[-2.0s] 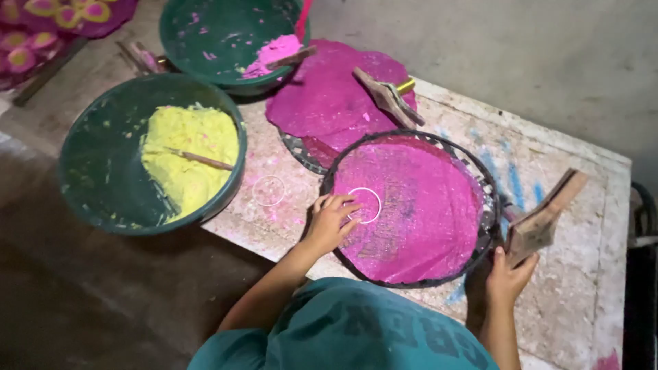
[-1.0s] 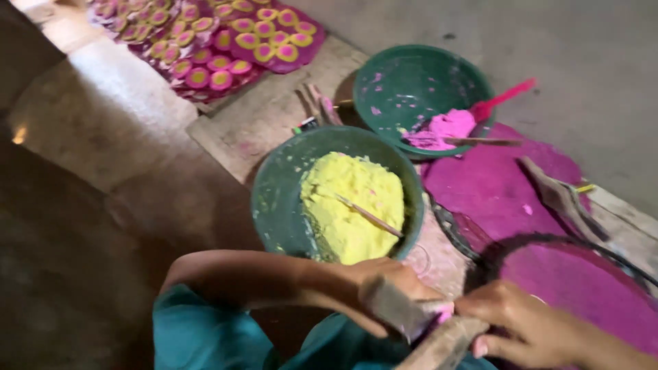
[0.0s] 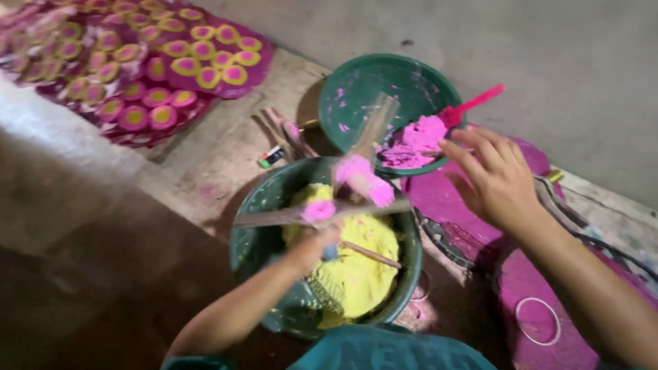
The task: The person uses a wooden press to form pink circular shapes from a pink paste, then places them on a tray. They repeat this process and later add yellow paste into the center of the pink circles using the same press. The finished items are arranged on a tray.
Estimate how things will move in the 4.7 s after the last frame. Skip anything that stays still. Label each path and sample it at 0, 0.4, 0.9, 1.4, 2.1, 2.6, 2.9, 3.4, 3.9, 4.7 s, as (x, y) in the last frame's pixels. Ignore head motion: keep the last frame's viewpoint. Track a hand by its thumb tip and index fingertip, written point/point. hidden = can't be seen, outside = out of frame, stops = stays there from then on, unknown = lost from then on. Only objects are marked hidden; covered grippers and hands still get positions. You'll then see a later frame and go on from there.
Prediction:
wooden press handle with white plunger: (358, 164) (336, 93) (344, 89) (348, 88) (404, 165) (424, 183) (393, 176) (394, 166) (387, 140) (395, 104)
wooden press handle with metal barrel: (319, 214) (329, 144) (339, 136) (341, 129) (369, 193) (383, 219) (357, 220) (356, 219) (355, 185) (376, 169)
wooden spatula with pink paste: (437, 153) (465, 159) (454, 141) (420, 172) (471, 177) (498, 230) (552, 245) (557, 244) (535, 236) (418, 210)
left hand: (337, 231)/(340, 229) (348, 150)/(345, 143) (357, 133)/(348, 123) (359, 133)/(351, 122) (400, 206)/(395, 188) (405, 231)/(404, 196) (384, 218)/(375, 183) (374, 211)/(369, 168) (384, 182)/(385, 166) (392, 163)/(365, 119)
right hand: (453, 179)/(446, 146) (430, 158)/(424, 149) (421, 150)/(424, 150) (415, 180)/(417, 177) (422, 202)/(418, 193) (446, 237)/(439, 226) (497, 257)/(479, 233) (524, 260)/(490, 222) (508, 245)/(491, 219) (430, 212)/(426, 188)

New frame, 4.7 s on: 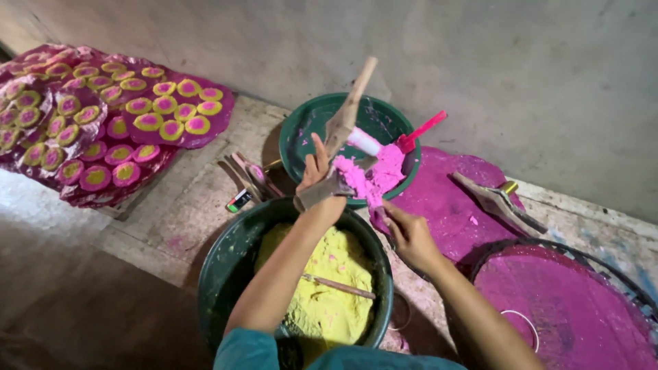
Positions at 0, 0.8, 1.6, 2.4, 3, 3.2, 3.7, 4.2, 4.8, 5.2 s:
wooden press handle with white plunger: (342, 123) (462, 178) (524, 306) outside outside outside outside outside outside outside
wooden press handle with metal barrel: (334, 185) (364, 230) (454, 296) outside outside outside outside outside outside outside
white plastic ring: (517, 331) hidden hidden (489, 323) outside outside (551, 289) (469, 275) (513, 343) (525, 341)
wooden spatula with pink paste: (382, 221) (394, 184) stops
round magenta mesh cloth: (560, 308) (560, 308) (560, 308) (560, 308) (560, 308) (560, 308) outside (559, 346) (574, 339) (574, 339)
left hand: (348, 178)/(317, 140) (387, 258)/(390, 248) (493, 347)/(496, 303) (477, 320)/(469, 311) outside outside (572, 303)/(570, 320) (493, 301)/(483, 299) (497, 361)/(535, 351) (506, 281)/(556, 268)
right hand: (389, 220)/(382, 197) (481, 192)/(455, 144) outside/(520, 326) outside outside outside outside outside outside outside

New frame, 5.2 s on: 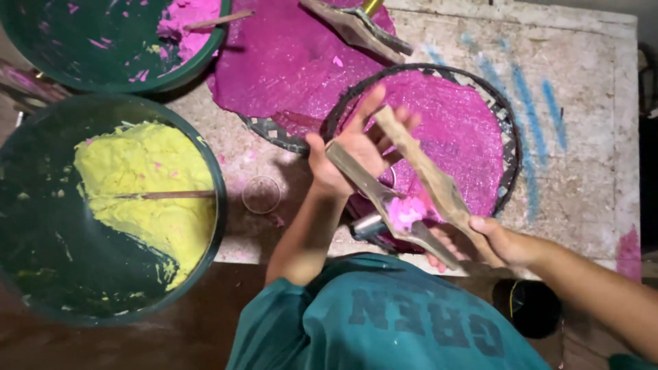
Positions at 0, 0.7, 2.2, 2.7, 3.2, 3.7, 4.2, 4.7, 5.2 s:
wooden press handle with white plunger: (440, 190) (399, 163) (544, 149) (573, 178) (584, 189) (589, 198) (585, 203) (583, 196) (454, 165)
wooden press handle with metal barrel: (396, 211) (373, 181) (491, 153) (521, 172) (535, 177) (538, 179) (538, 184) (530, 185) (419, 173)
white plastic ring: (380, 180) (380, 180) (380, 180) (378, 187) (388, 143) (388, 143) (388, 143) (372, 152) (367, 163)
left hand: (320, 134)/(380, 94) (302, 117)/(321, 112) (370, 197)/(348, 140) (380, 209)/(359, 153) (354, 124)/(320, 85) (353, 190)/(351, 171) (366, 191)/(365, 188) (357, 170)/(357, 164) (344, 117)/(372, 98)
right hand: (468, 214)/(424, 237) (440, 173)/(429, 207) (574, 195)/(501, 191) (580, 226)/(513, 196) (586, 233)/(515, 203) (584, 236)/(519, 214) (579, 247)/(515, 216) (572, 244)/(514, 208) (484, 192)/(439, 208)

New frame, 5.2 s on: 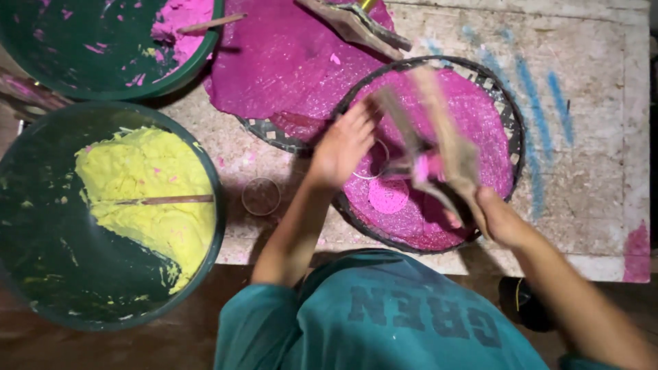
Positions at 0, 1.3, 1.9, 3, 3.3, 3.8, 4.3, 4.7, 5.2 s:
wooden press handle with white plunger: (455, 159) (378, 133) (385, 124) (495, 183) outside (408, 361) outside outside outside
wooden press handle with metal barrel: (419, 168) (362, 151) (359, 130) (434, 179) (410, 365) (256, 292) (60, 116) (21, 49) (32, 46)
wooden spatula with pink paste: (211, 24) (211, 24) (211, 24) (211, 24) (211, 24) (211, 24) outside outside outside
left hand: (341, 113)/(370, 93) (281, 82)/(307, 92) (302, 81)/(327, 71) (463, 197)/(515, 155) outside/(465, 356) (279, 303)/(287, 285) (99, 119)/(108, 111) (39, 33)/(17, 16) (50, 31)/(31, 19)
right hand: (486, 186)/(442, 202) (404, 143)/(412, 167) (416, 142)/(416, 141) (518, 246)/(546, 200) outside/(527, 324) (433, 365)/(423, 320) outside outside outside

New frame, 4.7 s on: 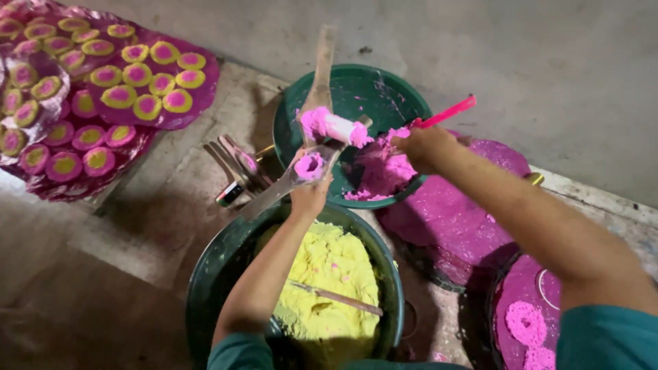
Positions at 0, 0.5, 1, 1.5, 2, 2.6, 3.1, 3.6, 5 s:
wooden press handle with white plunger: (316, 113) (317, 114) (302, 107) (392, 203) (378, 232) (376, 265) (372, 259) (376, 264) (270, 117)
wooden press handle with metal barrel: (309, 169) (311, 167) (302, 157) (348, 252) (337, 287) (338, 315) (328, 312) (327, 326) (264, 170)
wooden spatula with pink paste: (437, 144) (427, 161) (415, 179) (453, 206) (494, 275) (461, 314) (504, 311) (500, 336) (396, 201)
left hand: (328, 164)/(321, 151) (331, 163)/(321, 152) (321, 152)/(308, 143) (383, 254)/(378, 227) (359, 286)/(358, 255) (362, 320)/(361, 287) (349, 313)/(351, 280) (341, 320)/(344, 287) (287, 178)/(274, 153)
right hand: (416, 154)/(401, 145) (394, 154)/(396, 156) (415, 183)/(420, 181) (430, 243)/(408, 234) (450, 320)/(424, 296) (409, 341)/(396, 317) (459, 353)/(430, 321) outside/(420, 343) (404, 217)/(394, 199)

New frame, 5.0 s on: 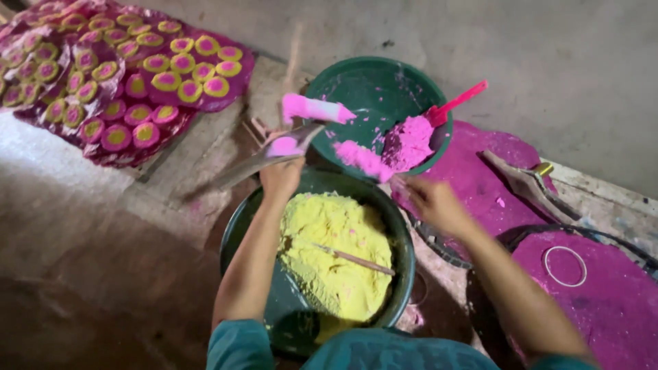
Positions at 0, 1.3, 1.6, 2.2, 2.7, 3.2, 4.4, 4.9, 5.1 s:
wooden press handle with white plunger: (290, 103) outside outside outside outside outside (628, 340) (566, 320) (585, 328)
wooden press handle with metal barrel: (283, 149) (517, 353) outside outside outside outside (575, 346) (531, 324) (550, 329)
white plastic ring: (564, 266) (564, 266) (564, 266) (564, 266) (564, 266) (541, 313) (531, 328) stops
wooden spatula with pink paste: (399, 182) (464, 164) stops
round magenta mesh cloth: (586, 298) (586, 298) (586, 298) (567, 338) (593, 330) stops
round black woven tray: (583, 296) (583, 296) (583, 296) (566, 333) (581, 327) stops
left hand: (302, 157)/(292, 135) outside (562, 297)/(576, 258) (489, 322)/(466, 284) (497, 341)/(509, 298) (501, 342)/(524, 315) (539, 265)/(556, 249) (489, 240)/(507, 242) (505, 250)/(520, 251)
right hand: (406, 195)/(398, 180) outside outside outside outside outside outside (604, 358)/outside (624, 358)/outside

